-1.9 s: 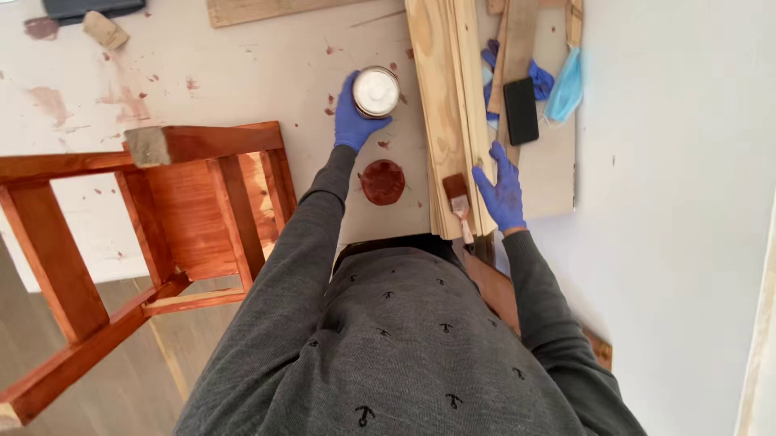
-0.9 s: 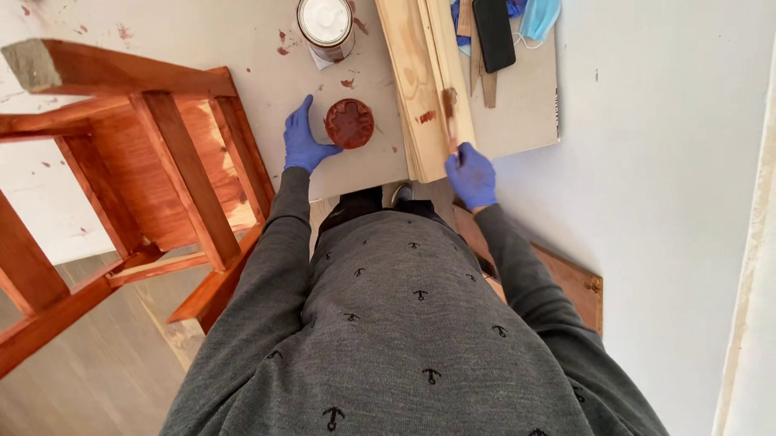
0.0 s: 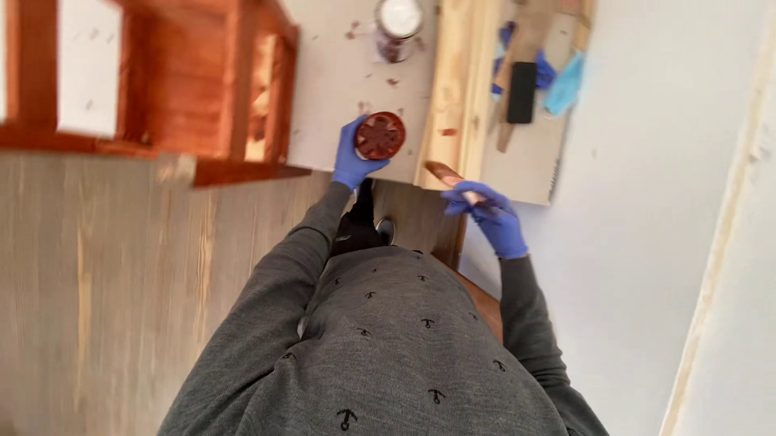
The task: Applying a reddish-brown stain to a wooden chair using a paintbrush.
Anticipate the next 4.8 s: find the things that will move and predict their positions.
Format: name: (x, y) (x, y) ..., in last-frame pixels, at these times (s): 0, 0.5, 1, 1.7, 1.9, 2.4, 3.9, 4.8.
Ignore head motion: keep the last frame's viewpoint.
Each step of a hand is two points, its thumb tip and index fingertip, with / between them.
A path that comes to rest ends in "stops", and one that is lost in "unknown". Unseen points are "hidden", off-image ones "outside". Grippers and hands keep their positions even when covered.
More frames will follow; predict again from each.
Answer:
plastic cup of reddish-brown stain: (380, 136) (299, 254) (189, 321) (16, 258) outside outside outside outside
paintbrush with black-tipped handle: (462, 188) (413, 218) (243, 295) (81, 249) (9, 213) outside (229, 121) (239, 107)
left hand: (391, 166)/(367, 117) (342, 259)/(288, 223) (255, 307)/(189, 278) (140, 255)/(55, 203) (71, 226)/outside outside (23, 76)/outside (3, 57)/outside
right hand: (470, 207)/(456, 185) (437, 196)/(427, 200) (274, 262)/(273, 258) (110, 230)/(97, 225) (76, 191)/(67, 186) (4, 96)/(15, 88) (232, 119)/(248, 132) (242, 106)/(252, 118)

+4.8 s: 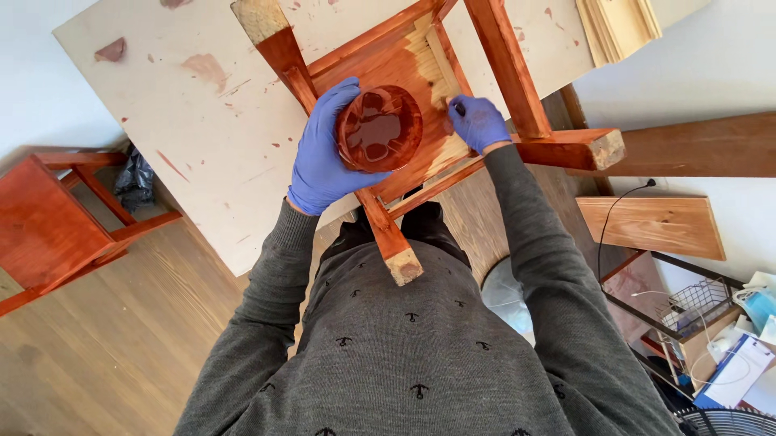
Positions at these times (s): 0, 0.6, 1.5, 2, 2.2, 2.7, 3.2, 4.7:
plastic cup of reddish-brown stain: (378, 128) (382, 122) (372, 117) (356, 115) (359, 115) (365, 119) (372, 132) (367, 126)
paintbrush with black-tipped handle: (455, 104) (438, 116) hidden hidden hidden (398, 98) (380, 98) (388, 48)
left hand: (397, 169)/(359, 90) (399, 163)/(360, 80) (389, 165)/(350, 77) (378, 161)/(329, 75) (381, 163)/(333, 74) (387, 164)/(335, 79) (402, 171)/(340, 100) (399, 165)/(333, 95)
right hand: (448, 104)/(449, 112) (433, 122)/(434, 118) (381, 151)/(390, 151) (381, 140)/(391, 141) (401, 123)/(404, 125) (397, 114)/(400, 104) (379, 116)/(376, 101) (380, 61)/(387, 66)

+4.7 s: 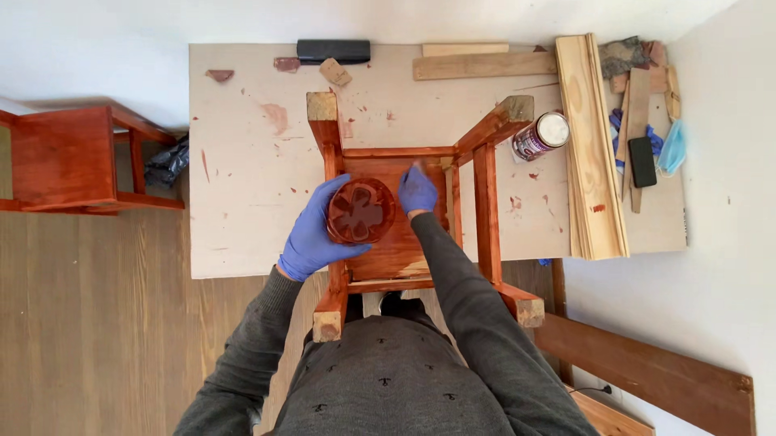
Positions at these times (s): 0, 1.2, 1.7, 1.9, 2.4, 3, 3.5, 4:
plastic cup of reddish-brown stain: (360, 211) (342, 210) (338, 214) (338, 213) (343, 215) (365, 221) (363, 230) (348, 219)
paintbrush with black-tipped handle: (416, 168) (403, 180) (428, 178) (422, 191) (415, 198) (422, 228) (416, 224) (436, 218)
left hand: (370, 250)/(347, 179) (348, 251)/(333, 173) (341, 261)/(330, 178) (341, 260)/(332, 179) (344, 261)/(338, 179) (365, 262)/(356, 187) (363, 274)/(354, 195) (341, 259)/(345, 183)
right hand: (406, 174)/(410, 180) (396, 187)/(401, 180) (413, 183)/(420, 185) (405, 197)/(414, 197) (402, 204)/(411, 207) (416, 230)/(419, 227) (411, 226)/(415, 227) (422, 222)/(429, 220)

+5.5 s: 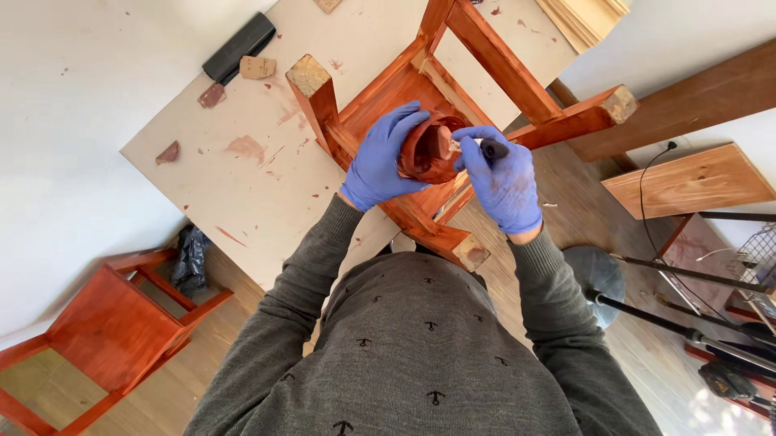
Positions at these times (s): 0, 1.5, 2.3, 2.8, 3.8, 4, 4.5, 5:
plastic cup of reddish-brown stain: (432, 149) (379, 140) (368, 139) (360, 153) (346, 156) (339, 158) stops
paintbrush with black-tipped handle: (460, 145) (423, 103) (425, 130) (414, 112) (406, 102) (402, 99) (409, 109) (421, 95)
left hand: (437, 189)/(427, 115) (397, 181)/(359, 105) (388, 180)/(346, 104) (381, 192)/(341, 118) (369, 197)/(322, 123) (363, 198)/(315, 125) stops
right hand: (461, 140)/(452, 137) (413, 123)/(422, 127) (414, 147)/(412, 153) (400, 130)/(397, 133) (389, 119)/(388, 122) (389, 117)/(388, 116) (405, 126)/(402, 131) (419, 117)/(418, 122)

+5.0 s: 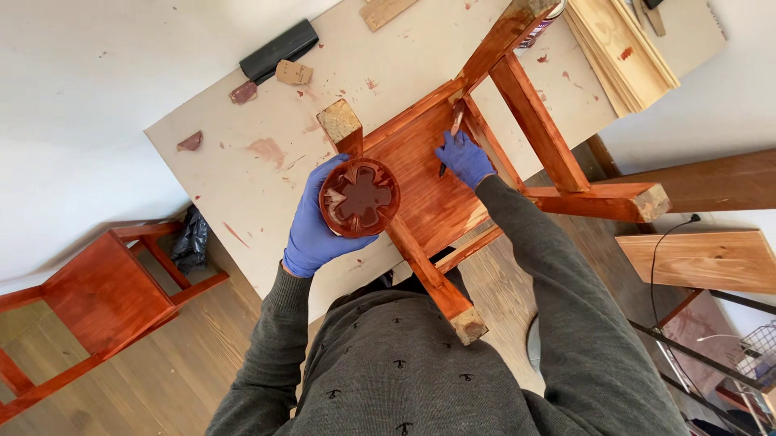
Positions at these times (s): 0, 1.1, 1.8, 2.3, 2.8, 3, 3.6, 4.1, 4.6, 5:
plastic cup of reddish-brown stain: (359, 197) (366, 202) (370, 201) (376, 202) (365, 207) (361, 206) (398, 204) (414, 203) (403, 212) (414, 207)
paintbrush with black-tipped handle: (455, 127) (444, 132) (464, 165) (453, 144) (450, 138) (458, 158) (459, 162) (459, 178) (449, 134) (491, 186)
left hand: (378, 245)/(343, 159) (384, 248)/(349, 160) (388, 248)/(356, 157) (384, 246)/(359, 156) (378, 252)/(347, 164) (376, 252)/(344, 163) (410, 247)/(387, 164) (424, 248)/(398, 167) (419, 257)/(386, 174) (421, 251)/(400, 163)
right hand: (448, 148)/(446, 153) (438, 148)/(433, 150) (439, 173)/(437, 178) (424, 160)/(436, 156) (420, 153)/(432, 153) (428, 168)/(431, 171) (425, 169)/(436, 173) (444, 187)/(441, 185) (436, 155)/(440, 151) (460, 192)/(460, 194)

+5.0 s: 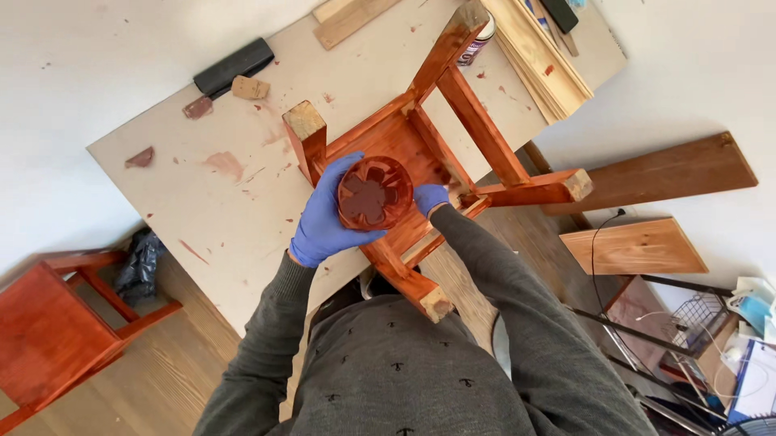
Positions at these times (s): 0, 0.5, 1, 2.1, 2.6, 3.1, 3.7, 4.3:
plastic cup of reddish-brown stain: (375, 194) (366, 190) (353, 196) (365, 191) (382, 192) stops
paintbrush with black-tipped handle: (445, 188) (423, 177) (410, 147) (437, 179) (445, 188) (441, 189) stops
left hand: (384, 236)/(359, 154) (378, 230)/(352, 156) (367, 237)/(334, 161) (378, 232)/(348, 154) (393, 234)/(371, 154) (388, 237)/(367, 155) (391, 237)/(376, 154) (393, 234)/(376, 153)
right hand: (417, 195)/(417, 197) (404, 187)/(403, 182) (404, 164)/(403, 162) (416, 196)/(416, 187) (425, 189)/(421, 188) (416, 187)/(415, 183) (408, 181)/(410, 183) (424, 188)/(424, 179)

